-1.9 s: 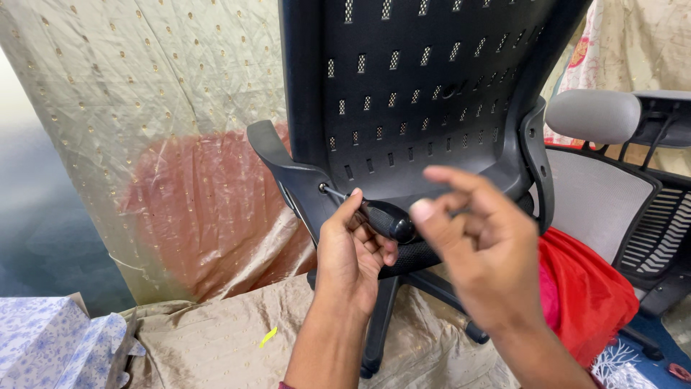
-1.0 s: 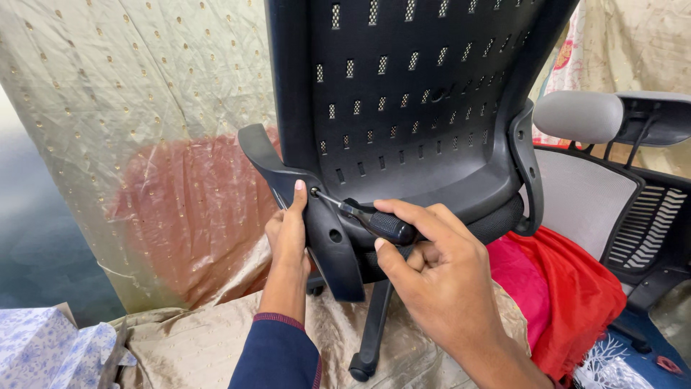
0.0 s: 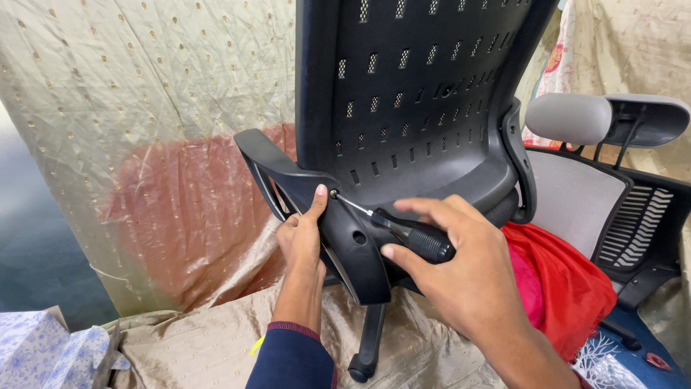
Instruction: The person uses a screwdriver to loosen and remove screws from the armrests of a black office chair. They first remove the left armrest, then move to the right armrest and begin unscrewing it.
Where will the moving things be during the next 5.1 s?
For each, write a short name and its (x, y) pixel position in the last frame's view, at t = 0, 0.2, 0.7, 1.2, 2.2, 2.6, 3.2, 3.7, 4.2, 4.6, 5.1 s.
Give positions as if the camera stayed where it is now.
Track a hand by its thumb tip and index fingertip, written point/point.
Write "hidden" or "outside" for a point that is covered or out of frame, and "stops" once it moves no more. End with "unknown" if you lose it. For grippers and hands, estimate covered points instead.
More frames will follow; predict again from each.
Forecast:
black-handled screwdriver: (402, 230) (403, 228) (408, 218) (410, 211) (413, 213) (409, 209) (409, 206) (413, 196) (409, 195) (401, 199) (407, 203)
right hand: (387, 248)/(399, 204) (422, 207)/(423, 227) (409, 239)/(415, 202) (429, 209)/(435, 203) (415, 225)/(435, 202) (423, 234)/(444, 188) (437, 228)/(460, 189) (437, 212)/(462, 177) (444, 214)/(467, 181) (437, 213)/(450, 189) (444, 206)/(462, 180)

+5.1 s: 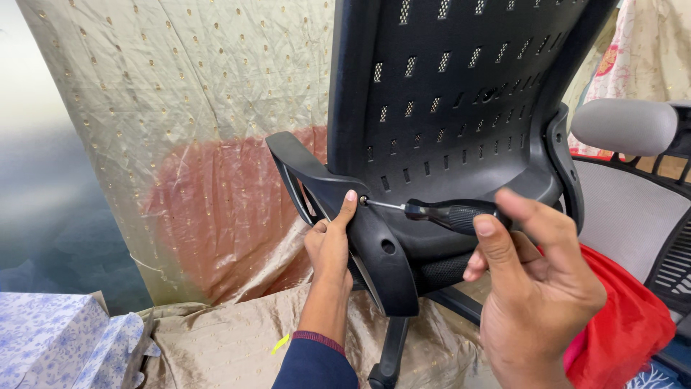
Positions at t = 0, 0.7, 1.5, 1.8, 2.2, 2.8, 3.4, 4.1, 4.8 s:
left hand: (351, 195)/(349, 215) (351, 196)/(350, 215) (350, 195)/(352, 212) (350, 195)/(351, 211) (351, 194)/(351, 214) (350, 194)/(349, 215) (350, 193)/(351, 214) (350, 192)/(351, 216) (347, 193)/(344, 198)
right hand: (482, 219)/(504, 193) (480, 214)/(494, 190) (478, 228)/(493, 199) (494, 235)/(503, 198) (480, 236)/(498, 203) (478, 230)/(488, 201) (483, 227)/(506, 188) (489, 225)/(502, 185) (481, 233)/(498, 195)

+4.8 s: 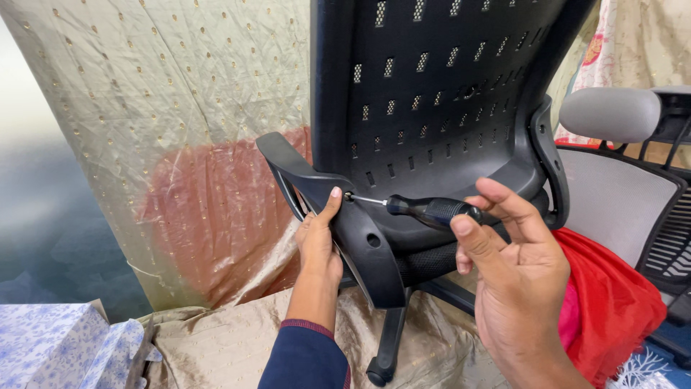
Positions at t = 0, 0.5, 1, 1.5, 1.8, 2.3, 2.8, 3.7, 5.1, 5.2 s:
right hand: (465, 226)/(481, 189) (468, 253)/(476, 208) (478, 217)/(477, 187) (465, 238)/(478, 192) (445, 225)/(465, 185) (458, 239)/(467, 196) (455, 237)/(463, 194) (478, 230)/(473, 198) (458, 235)/(463, 197) (466, 229)/(464, 192)

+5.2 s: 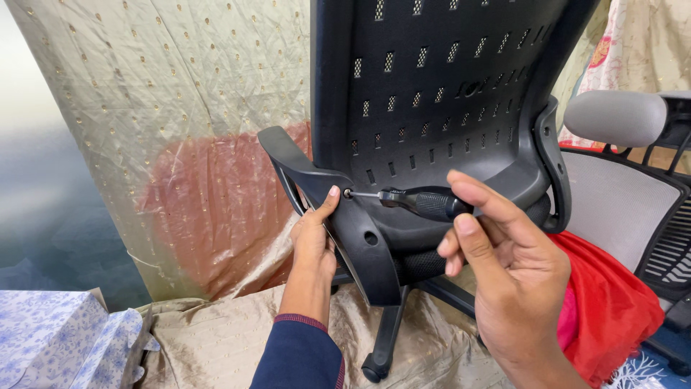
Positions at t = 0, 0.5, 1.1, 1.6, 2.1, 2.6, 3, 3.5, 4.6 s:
black-handled screwdriver: (416, 201) (412, 208) (414, 219) (409, 234) (411, 234) (420, 229) (419, 227) (426, 230) (423, 220)
right hand: (462, 223)/(462, 186) (442, 233)/(456, 192) (439, 234)/(452, 203) (430, 230)/(403, 252) (398, 230)/(418, 206) (418, 247)/(419, 213) (438, 216)/(441, 221) (426, 242)/(438, 210) (444, 209)/(458, 215)

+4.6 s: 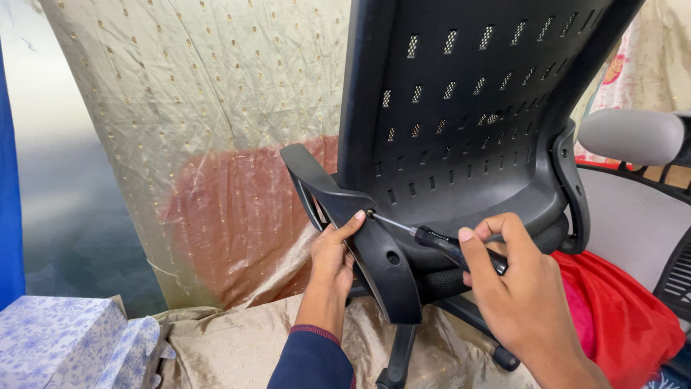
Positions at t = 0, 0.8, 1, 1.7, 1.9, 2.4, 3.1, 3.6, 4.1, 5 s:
black-handled screwdriver: (443, 244) (432, 250) (439, 245) (435, 244) (439, 240) (430, 252) (427, 267) (412, 273) (416, 254) (408, 247)
left hand: (360, 217)/(354, 213) (362, 227)/(358, 219) (363, 228)/(358, 221) (370, 235)/(372, 236) (370, 235)/(372, 237) (372, 235)/(372, 234) (398, 222)/(407, 236) (383, 224)/(404, 230) (374, 218)/(378, 222) (358, 210)/(362, 228)
right hand: (464, 235)/(476, 239) (451, 244)/(464, 249) (439, 254)/(457, 238) (431, 259)/(447, 232) (461, 237)/(472, 235) (432, 277)/(431, 250) (428, 301)/(434, 251) (444, 284)/(424, 316) (423, 280)/(446, 249) (407, 275)/(428, 243)

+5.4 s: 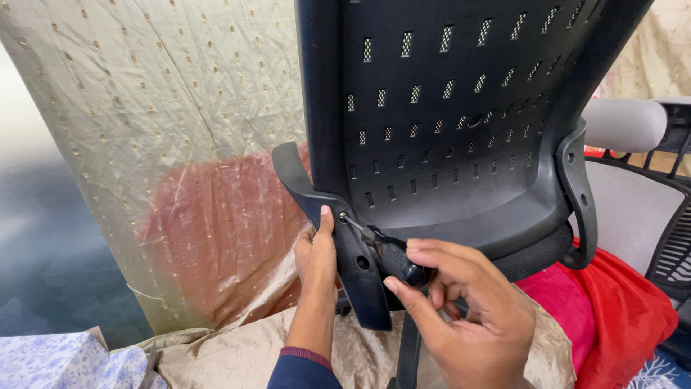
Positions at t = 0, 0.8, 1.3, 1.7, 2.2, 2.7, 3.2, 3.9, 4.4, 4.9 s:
black-handled screwdriver: (388, 251) (402, 243) (404, 242) (414, 230) (405, 232) (412, 231) (419, 225) (413, 222) (412, 213) (416, 218)
left hand: (324, 208)/(335, 225) (330, 212)/(339, 235) (335, 213)/(336, 239) (333, 214)/(335, 245) (333, 214)/(336, 245) (336, 214)/(339, 244) (337, 215)/(336, 241) (338, 216)/(332, 246) stops
right hand: (399, 285)/(418, 253) (422, 275)/(438, 233) (419, 266)/(444, 232) (455, 256)/(461, 219) (430, 256)/(454, 219) (436, 246)/(453, 217) (463, 245)/(470, 212) (449, 241)/(460, 214) (454, 233)/(459, 211) (450, 236)/(457, 197)

